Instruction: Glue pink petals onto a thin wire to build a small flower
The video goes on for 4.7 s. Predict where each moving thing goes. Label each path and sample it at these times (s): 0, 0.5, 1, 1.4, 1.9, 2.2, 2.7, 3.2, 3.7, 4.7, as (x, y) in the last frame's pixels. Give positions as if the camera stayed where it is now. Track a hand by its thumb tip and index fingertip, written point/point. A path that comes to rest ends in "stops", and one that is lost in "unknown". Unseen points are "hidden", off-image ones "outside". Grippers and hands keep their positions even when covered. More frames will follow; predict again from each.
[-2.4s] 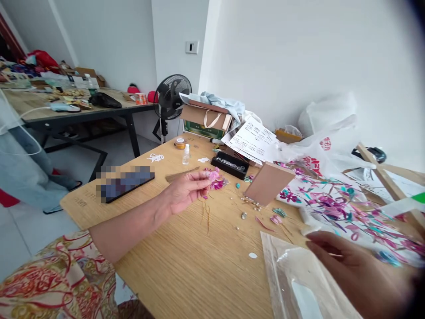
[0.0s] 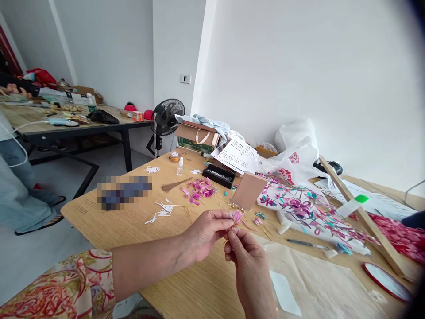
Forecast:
pink petal flower on thin wire: (237, 216) (237, 216) (236, 219) (241, 228) (246, 237) (247, 238) (250, 241) (251, 242) (255, 242) (255, 246)
left hand: (237, 223)/(238, 225) (238, 225)/(237, 228) (238, 222)/(238, 229) (246, 231)/(248, 231) (251, 242)/(254, 241) (253, 242)/(254, 244) (253, 246)/(255, 246) (255, 249)/(257, 247) (260, 247)/(259, 248) (258, 250)/(259, 251)
right hand: (230, 231)/(227, 233) (230, 231)/(226, 233) (229, 234)/(226, 237) (253, 229)/(246, 228) (251, 232)/(253, 243) (251, 232)/(254, 244) (258, 238)/(253, 237) (254, 238)/(257, 249) (257, 238)/(259, 249) (258, 241)/(260, 251)

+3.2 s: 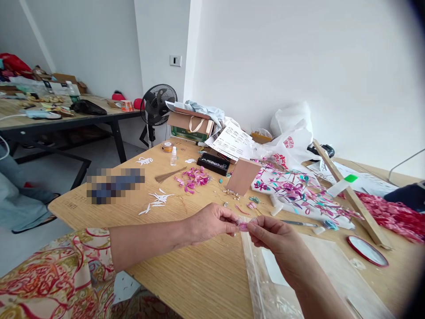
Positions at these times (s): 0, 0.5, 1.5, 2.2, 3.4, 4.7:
pink petal flower on thin wire: (243, 226) (247, 225) (247, 229) (252, 220) (252, 214) (252, 219)
left hand: (247, 232)/(249, 230) (252, 229)/(251, 230) (250, 233)/(252, 233) (252, 224)/(254, 224) (254, 216)/(252, 217) (250, 220)/(252, 220)
right hand: (246, 222)/(249, 232) (250, 221)/(251, 231) (250, 224)/(252, 233) (257, 216)/(258, 225) (255, 211)/(255, 218) (257, 215)/(256, 223)

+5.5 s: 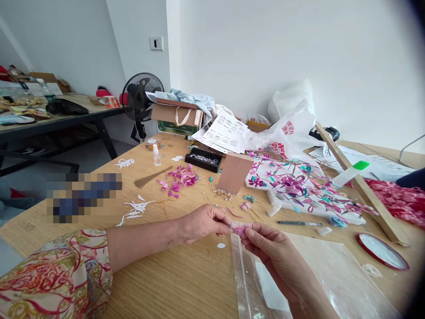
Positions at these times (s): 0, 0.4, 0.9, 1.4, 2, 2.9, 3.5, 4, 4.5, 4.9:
right hand: (246, 230)/(241, 231) (243, 231)/(240, 234) (243, 231)/(241, 235) (242, 230)/(240, 236) (242, 229)/(239, 238) (243, 227)/(241, 238) (242, 228)/(243, 241) stops

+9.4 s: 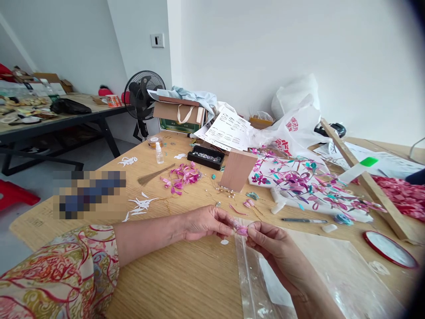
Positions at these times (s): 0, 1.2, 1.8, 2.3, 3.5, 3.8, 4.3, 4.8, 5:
pink petal flower on thin wire: (242, 230) (244, 229) (244, 229) (242, 229) (240, 232) (241, 233) (244, 240) stops
left hand: (237, 236)/(241, 231) (232, 218)/(239, 219) (235, 232)/(244, 228) (236, 236)/(244, 229) (241, 238)/(242, 236) (243, 240)/(245, 239) (245, 246)/(248, 245) (248, 239)/(246, 242) (245, 242)/(249, 242)
right hand: (248, 229)/(250, 238) (248, 226)/(249, 235) (248, 226)/(250, 236) (246, 227)/(248, 235) (245, 228)/(246, 239) (246, 229)/(249, 239) (253, 233)/(253, 242) (287, 227)/(287, 227) (257, 234)/(248, 232)

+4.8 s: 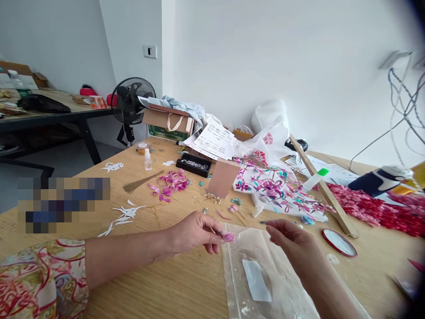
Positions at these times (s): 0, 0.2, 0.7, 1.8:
pink petal flower on thin wire: (228, 237) (230, 238) (230, 245) (230, 244)
left hand: (233, 240)/(231, 244) (231, 243)/(234, 242) (231, 252)/(233, 250) (233, 253)/(233, 250)
right hand: (265, 227)/(265, 228) (241, 234)/(233, 233) (234, 238)/(235, 250) (236, 235)/(237, 239)

